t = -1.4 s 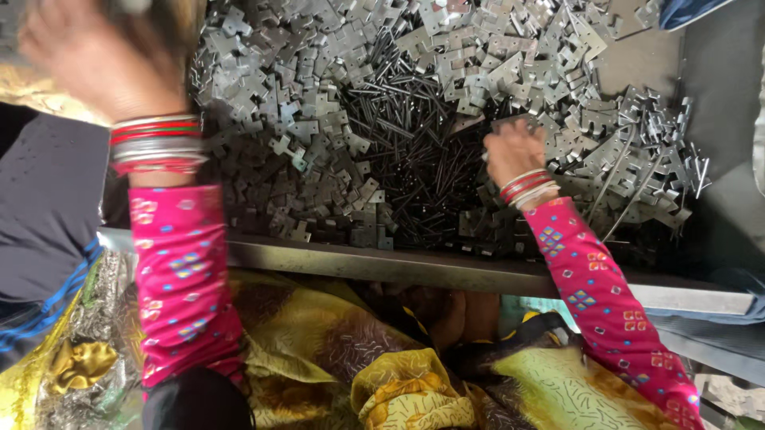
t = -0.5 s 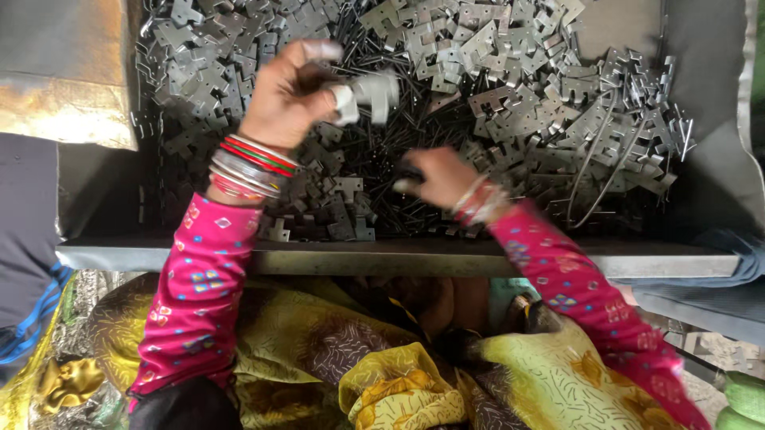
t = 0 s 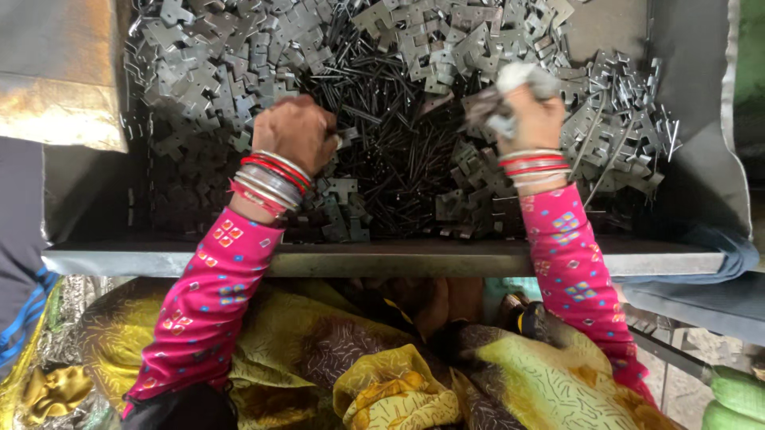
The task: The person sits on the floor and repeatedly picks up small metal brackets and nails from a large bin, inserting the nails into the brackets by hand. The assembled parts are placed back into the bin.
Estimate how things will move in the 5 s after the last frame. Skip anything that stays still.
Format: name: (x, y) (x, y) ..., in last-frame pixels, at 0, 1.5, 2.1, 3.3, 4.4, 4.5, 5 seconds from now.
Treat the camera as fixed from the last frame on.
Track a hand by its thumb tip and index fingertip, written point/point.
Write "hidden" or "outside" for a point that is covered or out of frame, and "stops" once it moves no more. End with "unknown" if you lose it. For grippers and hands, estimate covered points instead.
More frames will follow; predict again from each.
notched metal bracket: hidden hidden (372, 141) (380, 106) hidden hidden hidden
notched metal bracket: hidden hidden hidden hidden (488, 112) (529, 97) (505, 107)
left hand: (338, 138)/(330, 128) (287, 99)/(289, 92) (359, 131)/(355, 119) (361, 125)/(368, 97) (341, 168)/(334, 157) (350, 190)/(350, 176) (349, 146)/(351, 133)
right hand: (513, 75)/(505, 81) (480, 92)/(484, 86) (420, 137)/(423, 132) (484, 128)/(498, 116) (492, 111)/(496, 93) (534, 93)/(531, 78) (400, 198)/(408, 179)

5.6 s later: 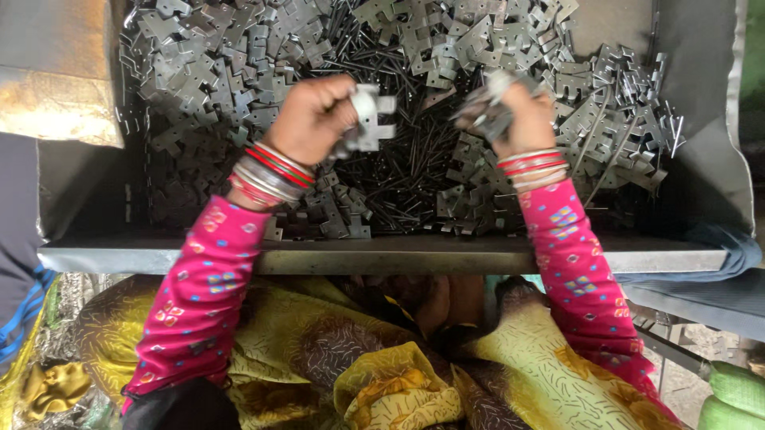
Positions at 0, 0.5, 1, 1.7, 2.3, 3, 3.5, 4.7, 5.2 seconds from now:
notched metal bracket: hidden hidden hidden hidden hidden hidden hidden (515, 76) (503, 111)
left hand: (360, 110)/(370, 105) (406, 156)/(400, 132) (79, 14)/outside (297, 139)/(301, 123) (348, 168)/(347, 158) (331, 115)/(334, 110) (378, 150)/(357, 115) unknown
right hand: (496, 83)/(486, 87) (421, 115)/(404, 111) (477, 136)/(495, 125) (511, 112)/(498, 108) (408, 170)/(410, 154) (460, 97)/(452, 96) (397, 126)/(381, 138) (552, 100)/(553, 86) (492, 124)/(486, 114)

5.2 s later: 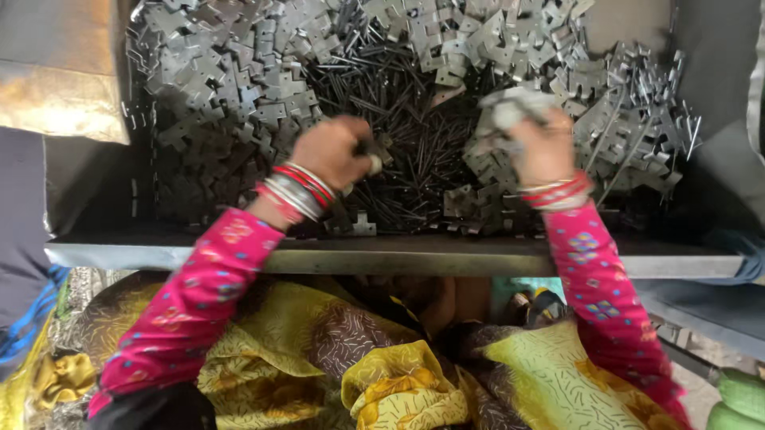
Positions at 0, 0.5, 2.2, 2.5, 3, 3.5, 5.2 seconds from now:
notched metal bracket: hidden hidden (461, 138) (585, 39) (547, 79) (515, 111) hidden
notched metal bracket: hidden hidden hidden hidden (363, 100) (347, 97) hidden
left hand: (369, 162)/(359, 147) (335, 121)/(349, 123) (132, 11)/outside (348, 148)/(340, 131) (362, 119)/(355, 103) (341, 94)/(346, 96) outside
right hand: (502, 119)/(496, 108) (401, 185)/(403, 166) (471, 122)/(472, 113) (580, 88)/(577, 71) (400, 179)/(411, 160) (516, 80)/(503, 90) (511, 100)/(503, 86)

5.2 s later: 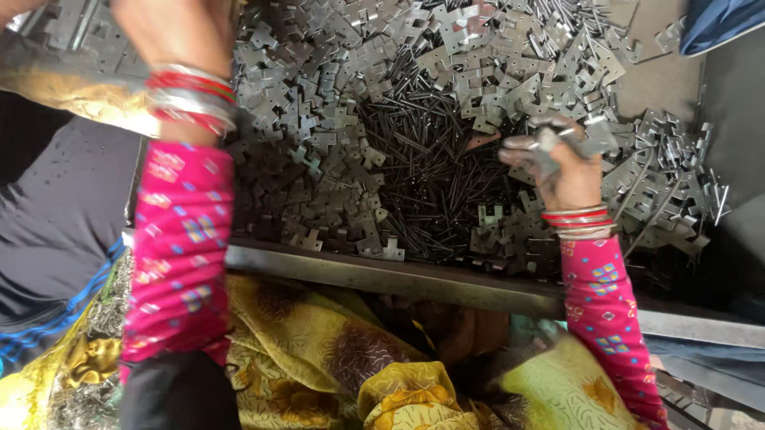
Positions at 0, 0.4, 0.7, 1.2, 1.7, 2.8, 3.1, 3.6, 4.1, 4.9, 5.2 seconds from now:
notched metal bracket: (576, 141) (543, 145) (503, 160) (529, 153) (557, 145) hidden hidden hidden hidden hidden hidden
notched metal bracket: hidden hidden hidden hidden (419, 132) (442, 149) hidden hidden hidden hidden hidden
notched metal bracket: hidden hidden hidden hidden hidden hidden hidden (514, 142) (546, 131) (476, 158) hidden
left hand: (203, 13)/(205, 14) (255, 21)/(254, 24) (375, 148)/(376, 144) (374, 140)/(381, 129) (402, 131)/(398, 123) (425, 157)/(434, 134) (277, 65)/(285, 44) (284, 70)/(284, 52) (369, 165)/(369, 163) (448, 167)/(449, 143) (362, 113)/(360, 91)
right hand: (553, 140)/(546, 126) (545, 132)/(526, 129) (502, 145)/(493, 142) (437, 201)/(441, 192) (566, 117)/(550, 119) (517, 176)/(523, 156) (511, 145)/(530, 129) (536, 135)/(532, 119) (544, 131)/(531, 125) (482, 144)/(465, 147) (472, 168)/(477, 146)

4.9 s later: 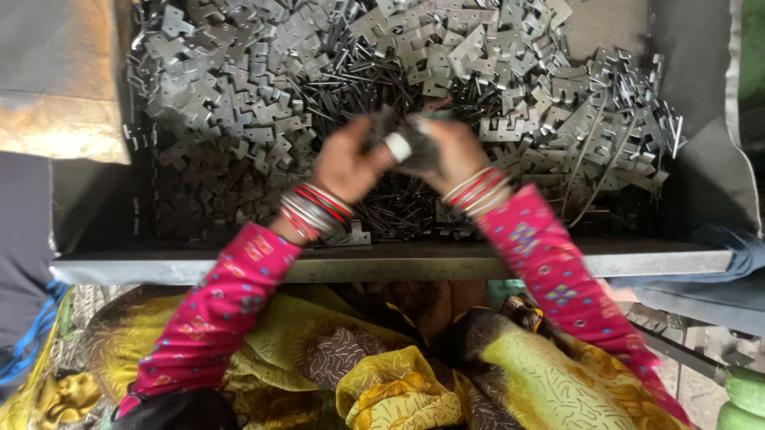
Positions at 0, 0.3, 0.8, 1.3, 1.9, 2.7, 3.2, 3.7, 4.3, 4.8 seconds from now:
notched metal bracket: hidden hidden hidden hidden (355, 139) (380, 128) hidden hidden hidden hidden
notched metal bracket: hidden hidden hidden hidden hidden hidden hidden (495, 140) (569, 99) (534, 92)
left hand: (390, 150)/(386, 124) (287, 106)/(278, 82) (97, 46)/(88, 40) (334, 165)/(330, 150) (350, 130)/(345, 123) (372, 146)/(368, 116) (132, 44)/(132, 29) (52, 15)/(53, 21) (309, 148)/(304, 139) (296, 136)/(289, 112)
right hand: (421, 119)/(405, 126) (419, 145)/(421, 121) (475, 129)/(502, 116) (541, 91)/(523, 99) (375, 161)/(380, 145) (396, 154)/(392, 136) (480, 168)/(496, 149) (509, 109)/(498, 104) (588, 66)/(570, 81) (400, 161)/(421, 149)

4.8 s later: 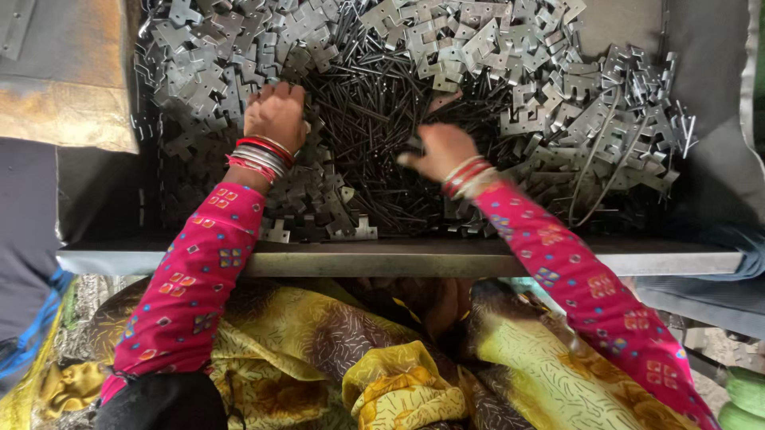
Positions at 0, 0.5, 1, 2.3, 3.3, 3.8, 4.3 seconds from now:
notched metal bracket: (544, 84) (511, 77) (468, 125) hidden hidden hidden hidden
notched metal bracket: hidden (304, 89) (360, 106) hidden hidden hidden hidden
steel nail: hidden (460, 104) (455, 123) hidden hidden hidden hidden
notched metal bracket: hidden hidden hidden hidden hidden (349, 115) (358, 133)
left hand: (302, 125)/(296, 100) (277, 80)/(278, 55) (343, 97)/(354, 99) outside (309, 128)/(304, 117) (315, 96)/(325, 94) (345, 138)/(345, 129)
right hand: (405, 153)/(428, 142) (488, 78)/(484, 72) (455, 114)/(435, 111) (462, 186)/(450, 157) (458, 153)/(458, 133) (539, 103)/(532, 87) (420, 143)/(425, 133)

